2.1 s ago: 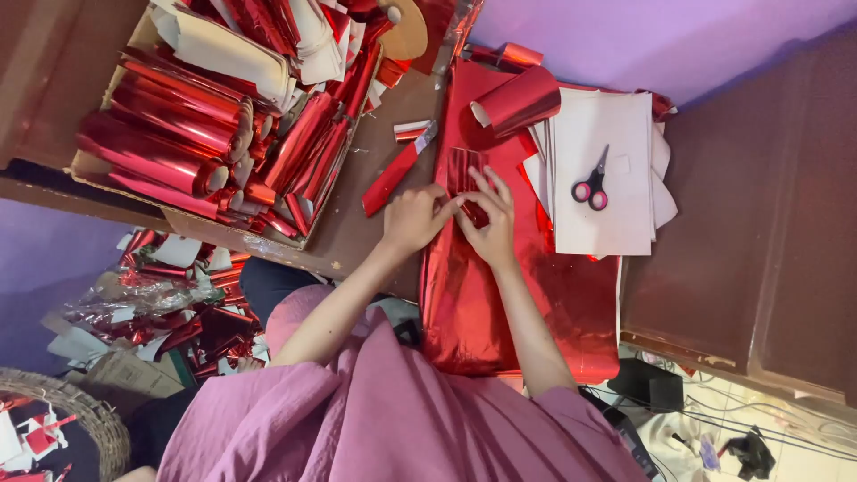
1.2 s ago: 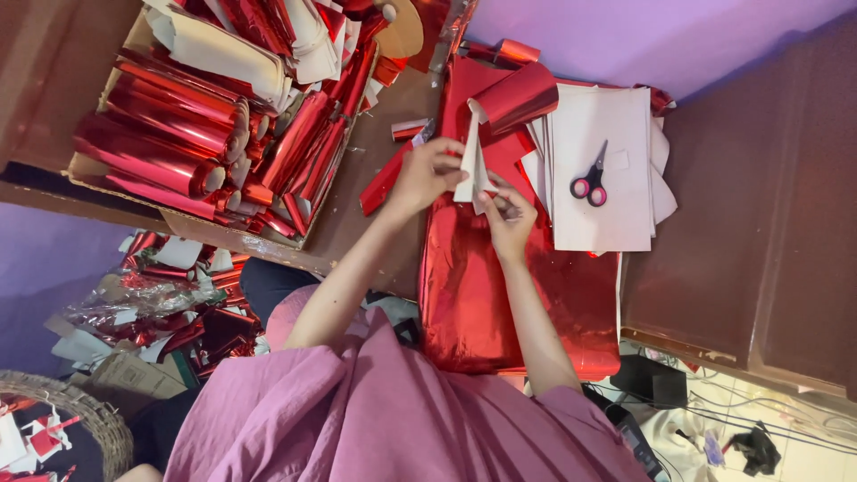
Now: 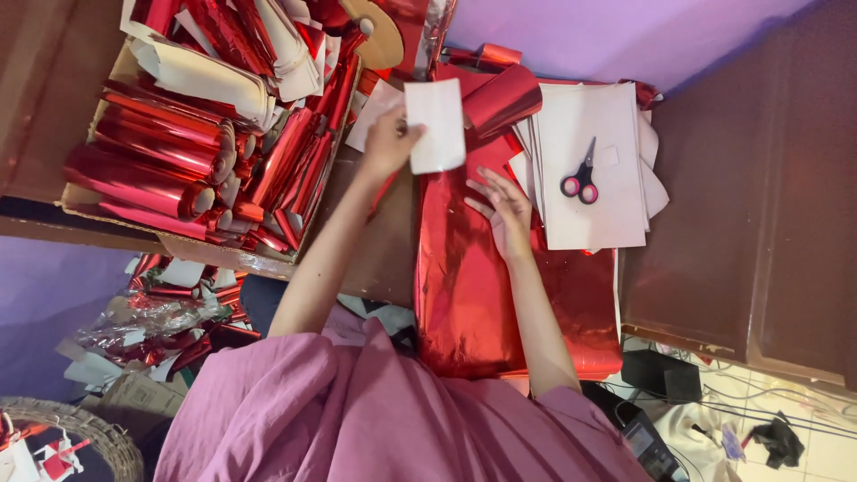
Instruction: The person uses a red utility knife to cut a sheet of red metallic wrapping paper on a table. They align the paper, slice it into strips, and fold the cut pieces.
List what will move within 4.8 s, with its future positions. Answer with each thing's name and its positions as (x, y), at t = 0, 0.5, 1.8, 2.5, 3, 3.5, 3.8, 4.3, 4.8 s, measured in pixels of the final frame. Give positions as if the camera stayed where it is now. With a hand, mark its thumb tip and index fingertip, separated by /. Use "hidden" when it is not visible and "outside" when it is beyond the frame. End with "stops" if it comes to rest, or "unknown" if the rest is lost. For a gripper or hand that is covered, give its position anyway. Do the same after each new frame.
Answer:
red foil piece with white back: (435, 126) (378, 100) (377, 113) stops
curled red metallic paper sheet: (502, 103) (502, 103) (485, 176) (480, 177) (480, 179) (480, 179) (479, 180) (469, 184) (469, 188)
left hand: (420, 127)/(419, 112) (379, 121)/(385, 122) (480, 174)/(469, 167) (465, 172)/(460, 179) (469, 177)/(460, 184) (464, 178)/(460, 184) (466, 176)/(461, 180) (450, 184)/(441, 164) (456, 186)/(458, 180)
right hand: (493, 193)/(486, 171) (471, 200)/(468, 185) (493, 185)/(504, 176) (511, 181)/(508, 181) (497, 181)/(507, 172) (498, 183)/(507, 174) (496, 184)/(512, 177) (483, 193)/(481, 192) (482, 200)/(478, 197)

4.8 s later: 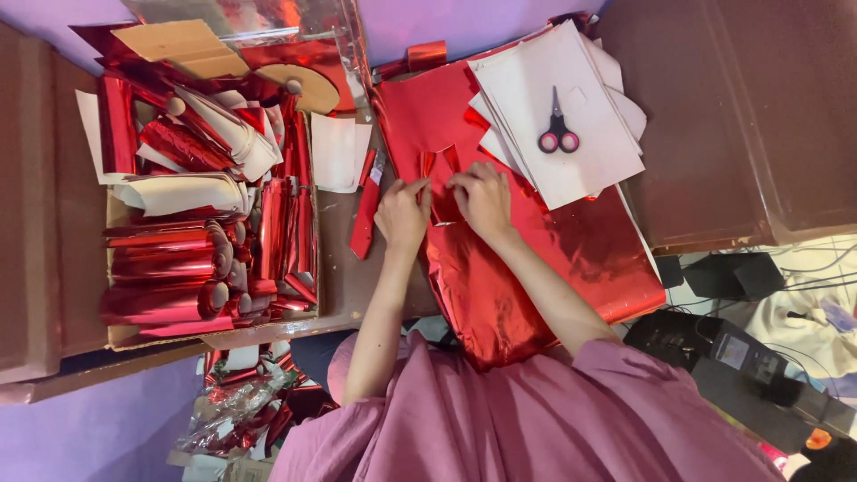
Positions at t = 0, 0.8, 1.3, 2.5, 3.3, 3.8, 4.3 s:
left hand: (429, 189)/(428, 182) (380, 213)/(358, 191) (379, 216)/(356, 196) (380, 215)/(362, 198) stops
right hand: (459, 191)/(453, 190) (427, 193)/(424, 185) (425, 194)/(420, 185) (423, 189)/(423, 188) (426, 176)/(429, 183) (425, 192)/(425, 189) (427, 197)/(423, 185)

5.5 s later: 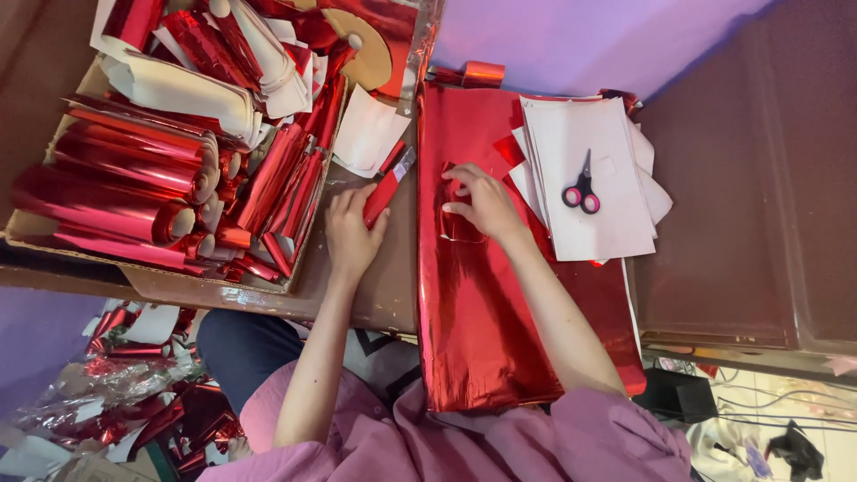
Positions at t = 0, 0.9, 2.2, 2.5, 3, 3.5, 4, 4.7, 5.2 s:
left hand: (387, 214)/(375, 189) (386, 214)/(374, 189) (386, 212)/(375, 188) (386, 212)/(375, 188) (387, 213)/(375, 188) (387, 213)/(375, 188) (387, 212)/(375, 188) (384, 205)/(388, 181) (313, 177)/(405, 168)
right hand: (446, 211)/(443, 180) (446, 186)/(443, 167) (442, 211)/(445, 162) (442, 217)/(444, 163) (442, 223)/(446, 179) (440, 231)/(445, 177) (438, 241)/(445, 176) (440, 204)/(442, 177) (448, 185)/(444, 181)

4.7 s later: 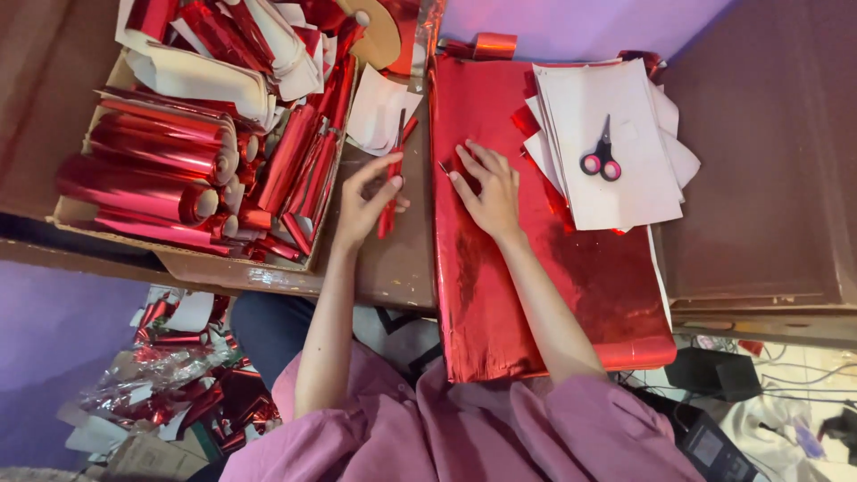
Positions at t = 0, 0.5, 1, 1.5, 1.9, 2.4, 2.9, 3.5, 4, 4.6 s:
red utility knife: (392, 181) (400, 153) (393, 172) (390, 157) stops
curled red metallic paper sheet: (471, 171) (479, 160) stops
left hand: (398, 180)/(400, 157) (327, 155)/(417, 142) (404, 171)/(404, 178) (395, 148)/(406, 171) (398, 148)/(395, 159) (404, 154)/(387, 149) (410, 157)/(395, 157) (406, 159)/(394, 158) (415, 161)/(401, 161) (403, 154)/(393, 154)
right hand: (454, 177)/(455, 150) (461, 158)/(457, 154) (471, 149)/(462, 156) (470, 152)/(461, 151) (468, 153)/(461, 149) (463, 157)/(458, 150) (462, 158)/(458, 149) stops

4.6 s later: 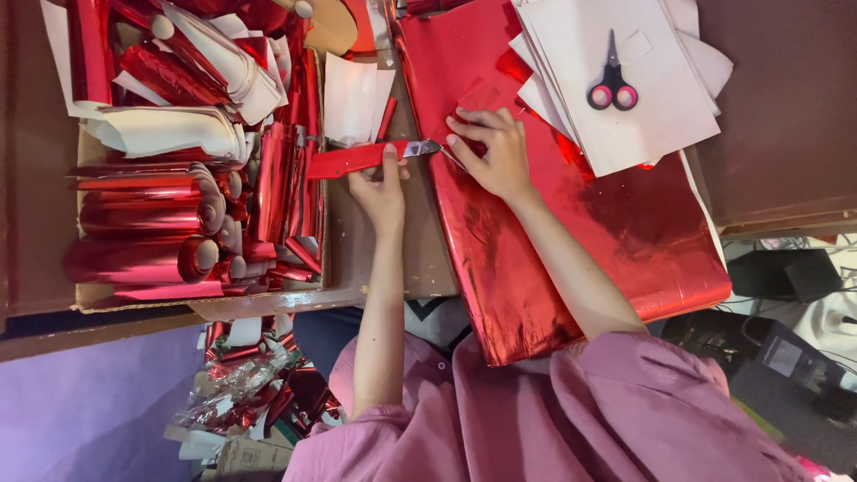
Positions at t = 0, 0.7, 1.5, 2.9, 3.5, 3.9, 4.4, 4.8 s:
curled red metallic paper sheet: (474, 123) (472, 128) (466, 127) (466, 129) (464, 129) (464, 131) stops
left hand: (388, 144)/(378, 146) (384, 145)/(371, 141) (387, 144)/(375, 135) (378, 145)/(385, 145) (371, 145)/(373, 141) (390, 142)/(401, 151) (388, 142)/(403, 150) (379, 145)/(385, 155)
right hand: (450, 140)/(447, 127) (439, 149)/(450, 107) (437, 154)/(449, 109) (443, 142)/(448, 116) (438, 149)/(448, 111) (438, 151)/(447, 112) (436, 159)/(443, 116) (437, 164)/(441, 122)

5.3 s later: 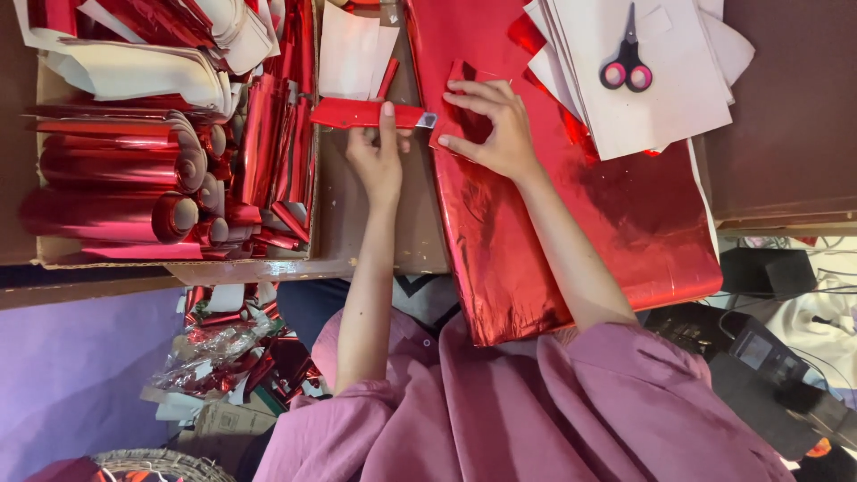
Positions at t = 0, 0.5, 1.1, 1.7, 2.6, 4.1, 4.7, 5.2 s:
left hand: (386, 108)/(388, 110) (382, 105)/(386, 117) (388, 107)/(404, 124) (366, 112)/(366, 102) (368, 113)/(365, 106) (366, 111)/(365, 107) (364, 108)/(360, 100) (359, 109)/(354, 100)
right hand: (436, 141)/(443, 96) (436, 142)/(443, 98) (435, 143)/(442, 98) (443, 128)/(448, 96) (444, 127)/(449, 96) (444, 131)/(453, 75) (445, 135)/(450, 81) (445, 136)/(447, 85)

